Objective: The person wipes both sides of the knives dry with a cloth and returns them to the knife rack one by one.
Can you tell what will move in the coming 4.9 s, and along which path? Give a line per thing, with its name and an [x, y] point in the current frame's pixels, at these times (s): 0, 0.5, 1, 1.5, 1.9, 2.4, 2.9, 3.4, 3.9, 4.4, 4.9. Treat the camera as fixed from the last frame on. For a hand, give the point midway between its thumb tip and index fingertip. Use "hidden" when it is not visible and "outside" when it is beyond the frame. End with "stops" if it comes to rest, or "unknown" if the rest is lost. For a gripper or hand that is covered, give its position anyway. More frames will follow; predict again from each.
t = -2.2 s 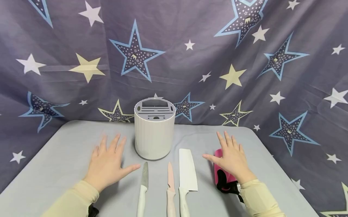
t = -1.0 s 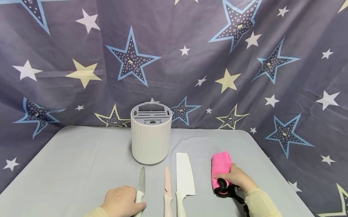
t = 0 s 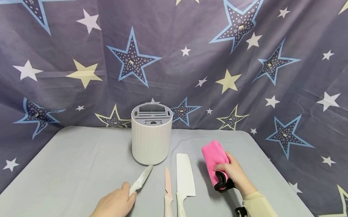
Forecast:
small white knife: [138, 184] [144, 175] [150, 167] [158, 162] [159, 162] [159, 163] [159, 165] [160, 164] [159, 164] [159, 163] [156, 165]
pink cloth with black trim: [216, 163] [202, 161] [189, 161] [179, 162] [175, 162] [175, 161] [181, 157] [183, 155] [178, 159] [174, 162] [170, 167]
left hand: [128, 192] [135, 182] [142, 174] [150, 169] stops
right hand: [211, 160] [196, 151] [184, 150] [173, 151] [170, 152] [172, 151] [178, 148] [180, 147] [175, 150] [171, 154] [166, 158]

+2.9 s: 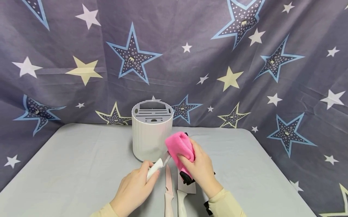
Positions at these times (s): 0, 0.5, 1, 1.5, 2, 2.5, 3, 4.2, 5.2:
pink cloth with black trim: [182, 155] [184, 153] [179, 157] [174, 161] [170, 165] [175, 161] [183, 156] [174, 163] [181, 157]
right hand: [179, 146] [181, 145] [176, 149] [171, 152] [167, 157] [174, 152] [181, 147] [170, 155] [179, 148]

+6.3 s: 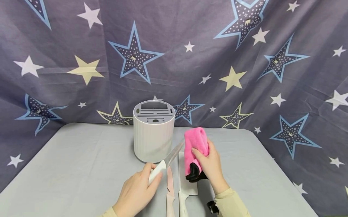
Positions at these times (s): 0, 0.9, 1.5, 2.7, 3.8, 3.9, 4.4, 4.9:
pink cloth with black trim: [196, 153] [187, 160] [182, 163] [183, 165] [190, 159] [189, 160] [180, 167] [183, 164]
right hand: [192, 144] [181, 151] [176, 155] [178, 155] [184, 150] [184, 152] [173, 158] [179, 154]

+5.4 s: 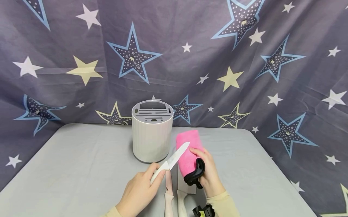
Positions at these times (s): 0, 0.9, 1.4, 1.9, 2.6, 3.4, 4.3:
small white knife: [167, 165] [166, 163] [168, 164] [171, 171] [166, 160] [163, 158] [158, 157]
pink cloth with black trim: [190, 157] [179, 164] [183, 161] [198, 152] [185, 159] [174, 164] [173, 181]
left hand: [160, 169] [159, 168] [161, 170] [165, 179] [164, 169] [161, 165] [157, 162]
right hand: [185, 147] [174, 155] [179, 152] [195, 144] [181, 150] [168, 156] [164, 172]

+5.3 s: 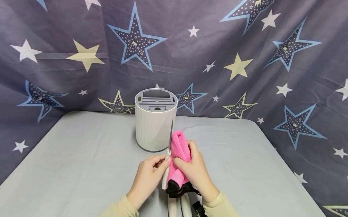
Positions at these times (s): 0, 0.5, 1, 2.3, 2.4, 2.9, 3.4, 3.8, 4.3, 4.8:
small white knife: [169, 151] [165, 145] [166, 147] [171, 148] [171, 148] [170, 146] [171, 145] [172, 145] [176, 149] [177, 149]
pink cloth with black trim: [179, 162] [175, 168] [177, 164] [185, 155] [185, 155] [181, 160] [181, 166] [183, 170] [186, 161] [187, 161]
left hand: [166, 157] [162, 151] [164, 153] [166, 153] [167, 154] [166, 152] [167, 151] [168, 151] [173, 155] [174, 155]
right hand: [173, 152] [168, 158] [170, 153] [180, 145] [180, 145] [174, 151] [175, 159] [176, 161] [179, 152] [180, 152]

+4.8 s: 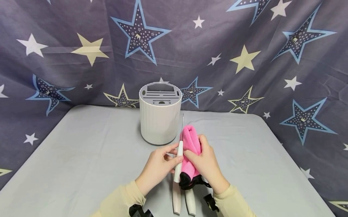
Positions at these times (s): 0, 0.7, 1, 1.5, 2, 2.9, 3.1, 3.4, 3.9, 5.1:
small white knife: [181, 144] [178, 140] [179, 140] [183, 146] [178, 137] [150, 88] [144, 82] [140, 79] [139, 77] [152, 92]
pink cloth with black trim: [191, 156] [188, 161] [189, 160] [193, 151] [193, 148] [194, 150] [196, 149] [196, 149] [198, 149] [200, 148]
left hand: [178, 150] [175, 146] [176, 146] [179, 151] [172, 143] [138, 88] [131, 78] [124, 67] [126, 60] [149, 73]
right hand: [184, 147] [181, 153] [182, 150] [187, 142] [191, 140] [192, 141] [193, 140] [194, 140] [196, 140] [198, 139]

